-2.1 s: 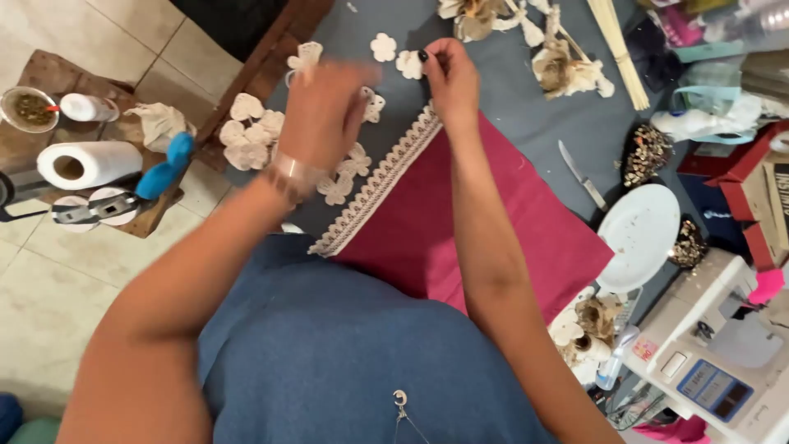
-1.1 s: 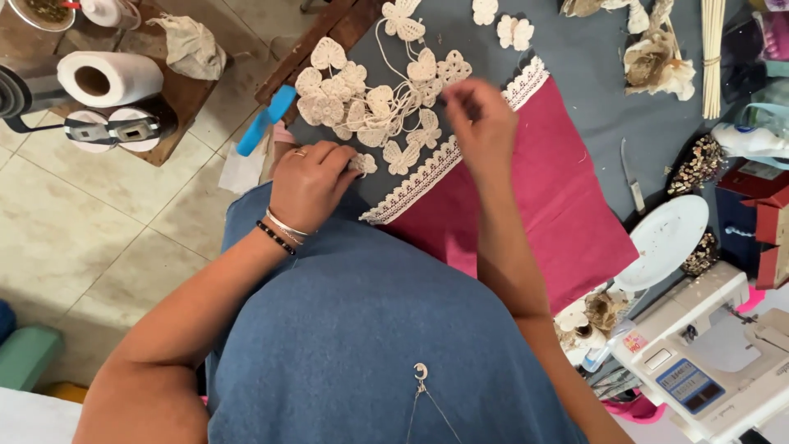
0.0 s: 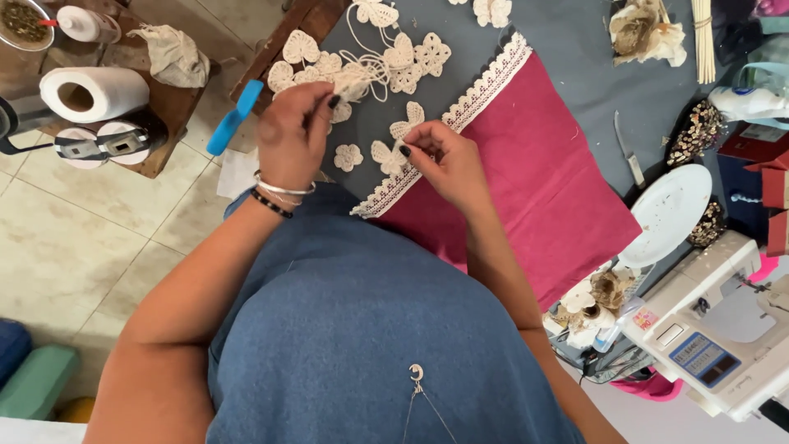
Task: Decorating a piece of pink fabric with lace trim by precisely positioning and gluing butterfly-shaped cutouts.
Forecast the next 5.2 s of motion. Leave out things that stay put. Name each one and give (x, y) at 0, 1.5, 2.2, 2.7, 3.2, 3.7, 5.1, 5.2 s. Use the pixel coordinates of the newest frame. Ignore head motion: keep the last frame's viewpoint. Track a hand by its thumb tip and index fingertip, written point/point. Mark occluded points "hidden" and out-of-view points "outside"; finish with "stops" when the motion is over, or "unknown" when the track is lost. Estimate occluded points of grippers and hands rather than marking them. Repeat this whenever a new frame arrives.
cream crochet butterfly: (376, 11) (373, 5) (528, 105) (474, 159) (428, 152) (423, 159) (516, 90) (517, 91)
bunch of cream crochet pieces and yarn: (330, 79) (343, 101) (362, 118) stops
left hand: (328, 96)/(332, 88) (297, 121)/(329, 116) (322, 117)/(334, 110) (340, 137)/(349, 129) (421, 172)/(428, 145) (406, 161)/(412, 158) (362, 224)/(365, 203) (363, 227)/(365, 208)
right hand: (405, 150)/(409, 140) (371, 22)/(390, 14) (533, 107)/(545, 99) (480, 159)/(486, 143) (433, 160)/(449, 135) (431, 161)/(447, 135) (530, 103)/(541, 89) (530, 104)/(542, 88)

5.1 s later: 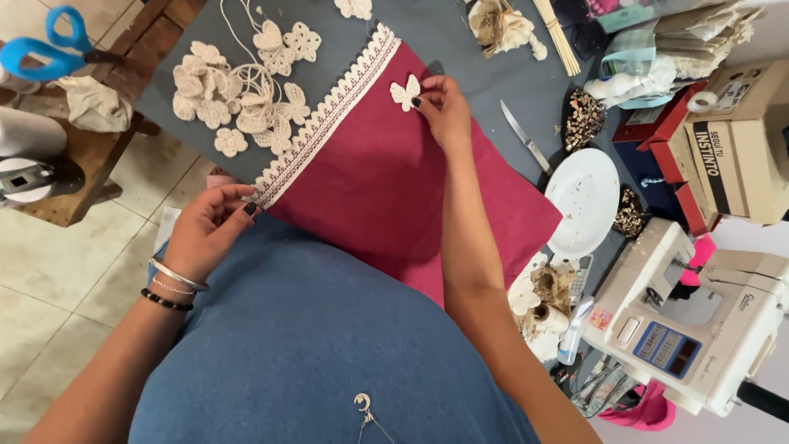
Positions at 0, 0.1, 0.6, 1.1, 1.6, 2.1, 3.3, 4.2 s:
cream crochet butterfly: (292, 104) (292, 104) (290, 105) (367, 124) (382, 140) (382, 139) (411, 110) (430, 126)
left hand: (250, 211)/(254, 192) (250, 214)/(254, 196) (230, 228)/(232, 213) (231, 226)/(230, 209) (252, 229)/(252, 212) (254, 232)/(253, 214) (250, 238)/(255, 223) (252, 237)/(251, 223)
right hand: (419, 101)/(425, 86) (418, 100)/(425, 85) (300, 93)/(309, 89) (381, 124)/(384, 113) (388, 142)/(397, 136) (397, 136)/(405, 128) (405, 115)/(403, 101) (433, 132)/(441, 131)

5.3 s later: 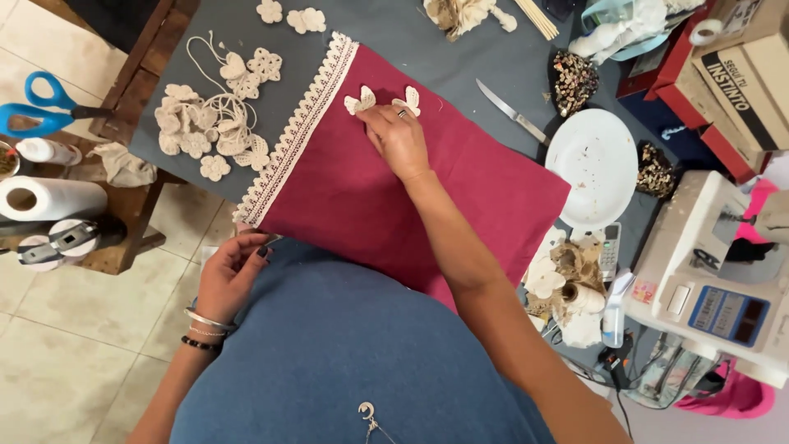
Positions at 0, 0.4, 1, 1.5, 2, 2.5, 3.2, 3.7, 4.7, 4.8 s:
left hand: (264, 248)/(265, 234) (261, 250)/(260, 236) (258, 253)/(259, 239) (242, 286)/(241, 276) (255, 229)/(245, 233) (267, 195)/(254, 195) (278, 238)/(265, 235) (361, 145)/(367, 138) (375, 140)/(375, 132) (374, 139)/(375, 133)
right hand: (368, 122)/(357, 115) (421, 108)/(430, 97) (410, 100)/(404, 94) (488, 200)/(487, 199) (482, 268)/(488, 262) (504, 290)/(523, 282) (535, 265)/(554, 257) (425, 142)/(417, 126) (396, 124)/(395, 120) (395, 122)/(394, 119)

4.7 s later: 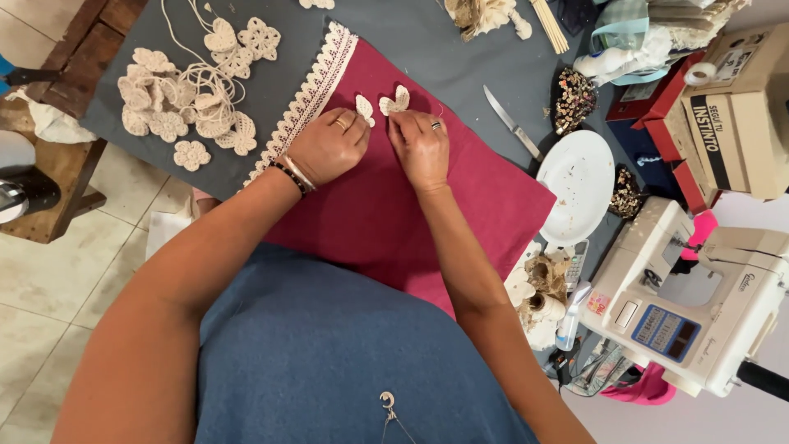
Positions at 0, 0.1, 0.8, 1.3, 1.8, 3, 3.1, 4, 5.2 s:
cream crochet butterfly: (394, 102) (394, 101) (392, 101) (390, 101) (393, 102) (384, 126) (369, 122) (441, 181) (404, 218)
left hand: (369, 135)/(369, 126) (369, 134)/(370, 127) (314, 227)/(328, 218) (223, 267)/(226, 254) (175, 278)/(185, 266) (182, 282)/(191, 269) (181, 282)/(192, 269) (184, 286)/(192, 275) (217, 215)/(207, 210)
right hand: (392, 120)/(392, 116) (392, 119)/(392, 115) (446, 161)/(446, 155) (406, 106)/(423, 88) (398, 98)/(406, 92) (399, 112)/(390, 103) (376, 106)/(378, 102) (457, 159)/(449, 166) (412, 223)/(413, 207)

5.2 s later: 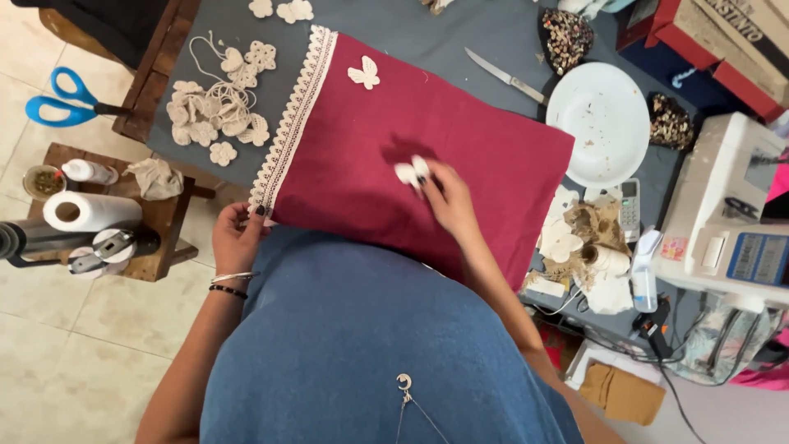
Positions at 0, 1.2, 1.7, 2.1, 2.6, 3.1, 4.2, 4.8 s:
cream crochet butterfly: (364, 74) (364, 74) (364, 74) (354, 70) (361, 43) (367, 17) stops
cream crochet butterfly: (412, 173) (348, 111) (373, 25) (339, 2) stops
star-shaped openwork crochet flower: (260, 55) (260, 55) (260, 55) (260, 55) (260, 55) (264, 52) (373, 75) (370, 71)
left hand: (259, 209)/(252, 207) (239, 238)/(231, 229) (226, 244)/(220, 240) (205, 252)/(200, 243) (190, 248)/(185, 241) (184, 248)/(182, 240) (207, 243)/(205, 235) (221, 248)/(215, 236)
right hand: (423, 179)/(421, 164) (366, 120)/(373, 111) (392, 38)/(395, 39) (373, 79)/(381, 74) (342, 23)/(334, 16) (277, 53)/(277, 48) (381, 71)/(386, 73) (378, 85)/(383, 78)

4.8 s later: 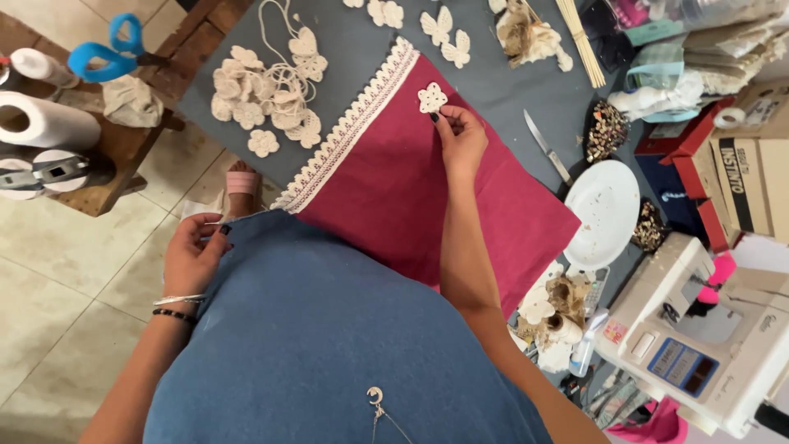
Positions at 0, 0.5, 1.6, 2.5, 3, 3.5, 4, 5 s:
star-shaped openwork crochet flower: (432, 99) (432, 101) (432, 101) (432, 101) (432, 101) (423, 96) (423, 94) (406, 103)
small round crochet flower: hidden hidden hidden (429, 136) (421, 135) (421, 135) (427, 132) (411, 110)
bunch of cream crochet pieces and yarn: (259, 94) (259, 94) (273, 78) stops
left hand: (222, 233)/(217, 216) (207, 233)/(205, 221) (194, 226)/(190, 215) (218, 225)/(214, 214) (228, 229)/(224, 218) (231, 229)/(226, 218) (229, 230)/(225, 217) (223, 238)/(219, 226)
right hand: (436, 116)/(443, 111) (326, 74)/(334, 55) (300, 96)/(298, 84) (437, 140)/(439, 131) (452, 116)/(448, 112) (436, 97)/(437, 98) (436, 135)/(439, 137) (403, 117)/(406, 123)

